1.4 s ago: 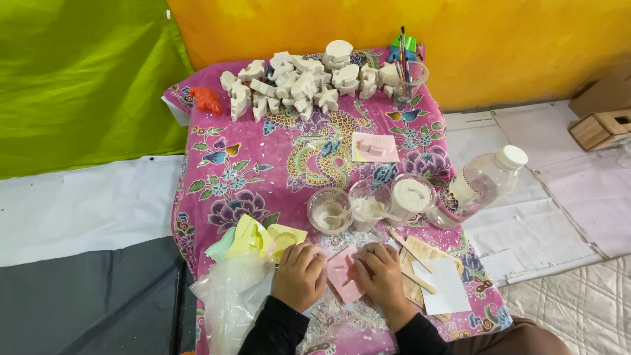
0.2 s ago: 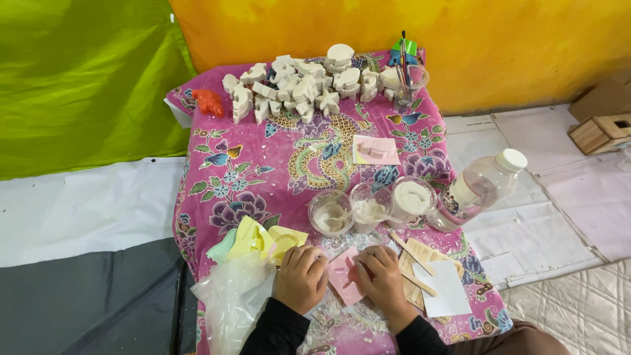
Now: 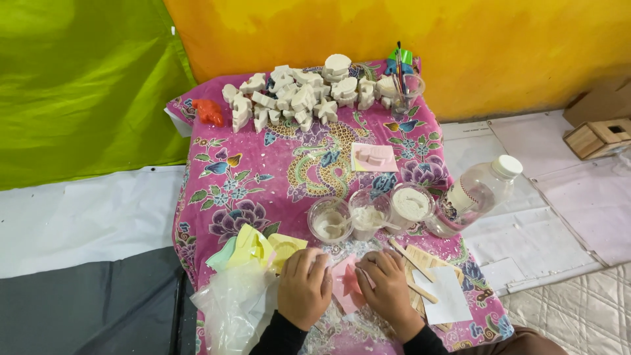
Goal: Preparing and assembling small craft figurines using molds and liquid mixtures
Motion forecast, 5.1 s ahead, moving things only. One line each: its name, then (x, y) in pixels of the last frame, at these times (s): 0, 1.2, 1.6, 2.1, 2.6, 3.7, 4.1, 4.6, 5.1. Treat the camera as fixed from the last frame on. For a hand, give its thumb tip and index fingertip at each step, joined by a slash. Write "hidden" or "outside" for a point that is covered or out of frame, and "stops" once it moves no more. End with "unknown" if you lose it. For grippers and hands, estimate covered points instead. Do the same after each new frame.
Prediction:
clear plastic mixing cup: (330, 221) (333, 240) (336, 248) (339, 246) (337, 244) (336, 243) (331, 234) (325, 221) (325, 221)
small plastic stirring spoon: (341, 226) (327, 239) (331, 245) (340, 247) (335, 252) (337, 246) (338, 240) (340, 231) hidden
clear plastic water bottle: (471, 198) (471, 198) (471, 198) (471, 198) (471, 198) (471, 198) (471, 198) (473, 195) (457, 268)
white bottle cap: (508, 166) (508, 166) (508, 166) (508, 166) (508, 166) (508, 166) (508, 166) (504, 165) (460, 232)
left hand: (328, 267)/(325, 256) (349, 258)/(322, 222) (346, 269)/(328, 230) (351, 264)/(329, 229) (345, 267)/(326, 226) (353, 261)/(325, 225) (351, 253)/(317, 210) (350, 259)/(301, 204) (404, 266)/(418, 196)
right hand: (359, 268)/(359, 268) (341, 243)/(331, 245) (352, 254)/(338, 251) (346, 252)/(346, 249) (341, 260)/(338, 262) (346, 252)/(345, 251) (426, 249)/(439, 240) (447, 198)/(505, 187) (452, 303)/(460, 217)

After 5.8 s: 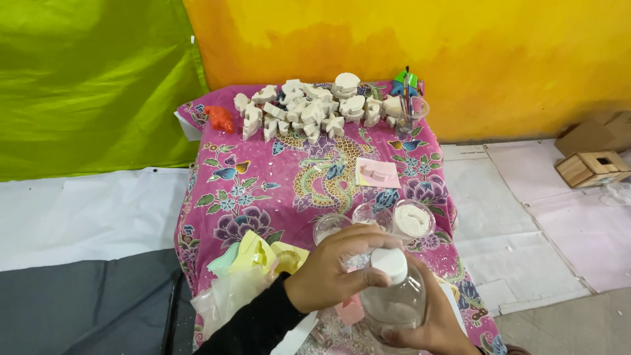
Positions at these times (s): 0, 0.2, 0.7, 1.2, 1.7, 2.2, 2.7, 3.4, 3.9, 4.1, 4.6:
clear plastic water bottle: (394, 301) (398, 281) (398, 277) (398, 270) (390, 266) (387, 265) (388, 266) (389, 266) (398, 286) (405, 294) outside
white bottle cap: (388, 264) (381, 245) (321, 256) (319, 281) (321, 281) (320, 281) (320, 281) (320, 279) (368, 247) (382, 256) (445, 334)
left hand: (389, 280)/(398, 245) (395, 259)/(381, 227) (343, 274)/(332, 232) (335, 299)/(333, 252) (337, 299)/(334, 251) (338, 301)/(334, 252) (339, 300)/(334, 253) (337, 299)/(332, 253) (378, 259)/(375, 235) (396, 272)/(385, 243) (423, 354)/(440, 322)
right hand: (385, 331)/(399, 256) (382, 314)/(403, 243) (391, 311)/(410, 245) (399, 308)/(406, 244) (389, 299)/(398, 240) (391, 299)/(396, 238) (389, 300)/(396, 238) (387, 302)/(400, 237) (381, 317)/(410, 250) (392, 323)/(421, 259) outside/(405, 303)

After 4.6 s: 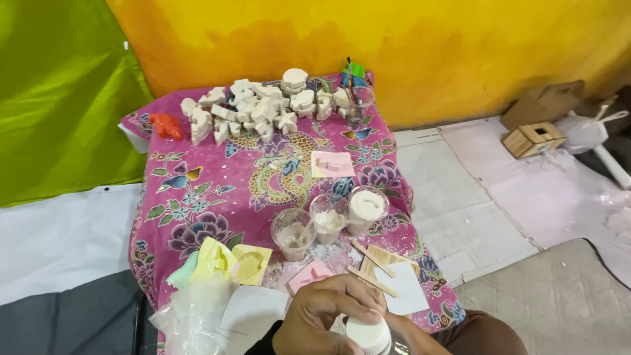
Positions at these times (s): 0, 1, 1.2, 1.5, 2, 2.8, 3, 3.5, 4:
clear plastic mixing cup: (293, 234) (287, 242) (287, 242) (287, 242) (300, 259) (291, 301) (286, 303) (279, 301) (277, 303)
small plastic stirring spoon: (302, 232) (298, 239) (299, 239) (299, 240) (313, 258) (295, 278) (289, 284) (274, 301) (267, 309)
clear plastic water bottle: (386, 344) (411, 201) stops
white bottle cap: (367, 331) (433, 173) (436, 171) stops
left hand: (359, 351)/(373, 315) (310, 259)/(240, 223) (309, 258)/(237, 225) (307, 254)/(239, 225) (324, 272)/(269, 240) (315, 304)/(285, 285) (309, 297)/(283, 291) (300, 303)/(267, 291) (301, 295)/(266, 294)
right hand: outside/(359, 296) (395, 206)/(436, 181) (395, 207)/(438, 182) (397, 210)/(442, 183) (361, 269)/(369, 233) (304, 307)/(296, 313) (299, 293)/(304, 299) (294, 303)/(294, 316) (297, 288)/(283, 292)

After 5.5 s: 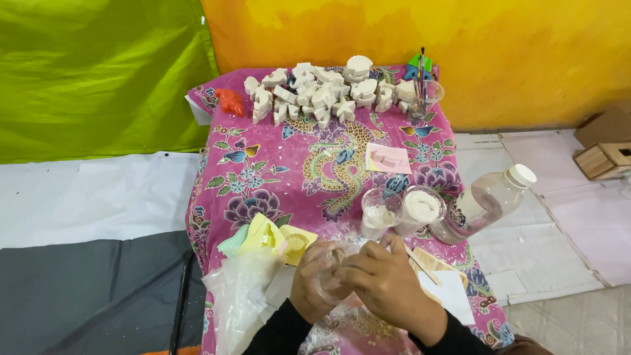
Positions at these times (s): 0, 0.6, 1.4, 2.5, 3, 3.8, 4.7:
clear plastic mixing cup: (331, 275) (329, 272) (325, 275) (327, 273) (328, 276) (336, 269) (338, 235)
small plastic stirring spoon: hidden (337, 260) hidden hidden hidden (338, 263) (347, 238)
left hand: (351, 271)/(329, 262) (347, 269)/(323, 262) (346, 288)/(326, 249) (348, 269)/(327, 263) (342, 273)/(326, 265) (356, 269)/(331, 257) (358, 257)/(320, 217)
right hand: (347, 270)/(337, 272) (342, 269)/(341, 274) (334, 287)/(343, 296) (350, 265)/(348, 274) (345, 279)/(342, 291) (341, 268)/(343, 267) (458, 225)/(523, 202)

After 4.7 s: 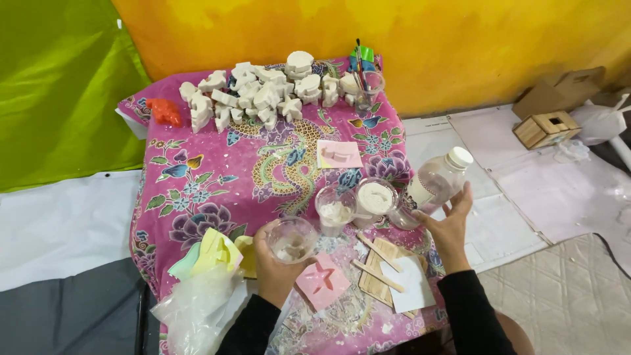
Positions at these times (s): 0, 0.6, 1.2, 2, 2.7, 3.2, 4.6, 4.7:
clear plastic water bottle: (431, 188) (449, 212) (389, 314) (371, 270) (364, 254) (361, 252) (357, 273) (359, 275)
white bottle cap: (459, 158) (477, 181) (371, 304) (275, 279) (265, 290) (268, 290) (295, 244) (303, 244)
left hand: (317, 260)/(275, 225) (275, 283)/(241, 261) (359, 295)/(395, 285) (294, 299)/(288, 263) (289, 307)/(282, 280) (290, 310)/(280, 279) (307, 257)/(312, 238) (315, 256)/(314, 240)
right hand: (411, 213)/(467, 183) (431, 227)/(476, 187) (396, 337)/(374, 264) (368, 302)/(368, 237) (376, 291)/(364, 222) (376, 288)/(359, 220) (350, 316)/(360, 233) (353, 314)/(364, 235)

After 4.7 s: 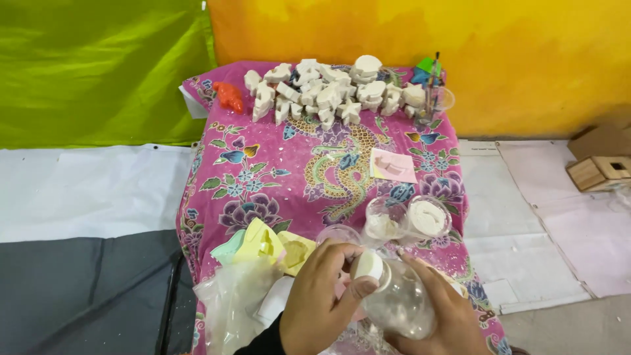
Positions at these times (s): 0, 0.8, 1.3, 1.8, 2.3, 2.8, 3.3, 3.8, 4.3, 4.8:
clear plastic mixing cup: (338, 237) (338, 237) (320, 256) (325, 257) (322, 257) (340, 272) (341, 314) (343, 320) (334, 317) (332, 319)
small plastic stirring spoon: (339, 256) (339, 256) (329, 259) (334, 256) (332, 257) (355, 262) (349, 304) (344, 303) (339, 301) (337, 317)
clear plastic water bottle: (397, 298) outside (486, 220) (468, 215) (471, 214) (485, 217) stops
white bottle cap: (368, 267) outside (529, 196) (503, 191) (513, 189) (528, 192) stops
left hand: (372, 280)/(363, 258) outside/(444, 281) (339, 289)/(279, 220) (343, 281)/(278, 224) (341, 277)/(275, 224) (363, 285)/(317, 246) (360, 318)/(331, 293) (366, 323)/(336, 302) (358, 319)/(322, 295) (352, 323)/(322, 297)
right hand: (385, 337)/(407, 257) outside/(459, 330) (468, 222)/(525, 206) (448, 220)/(504, 200) (456, 230)/(495, 203) (405, 318)/(415, 251) (361, 314)/(351, 311) (352, 313)/(359, 327) (355, 307)/(347, 313) (349, 318)/(339, 329)

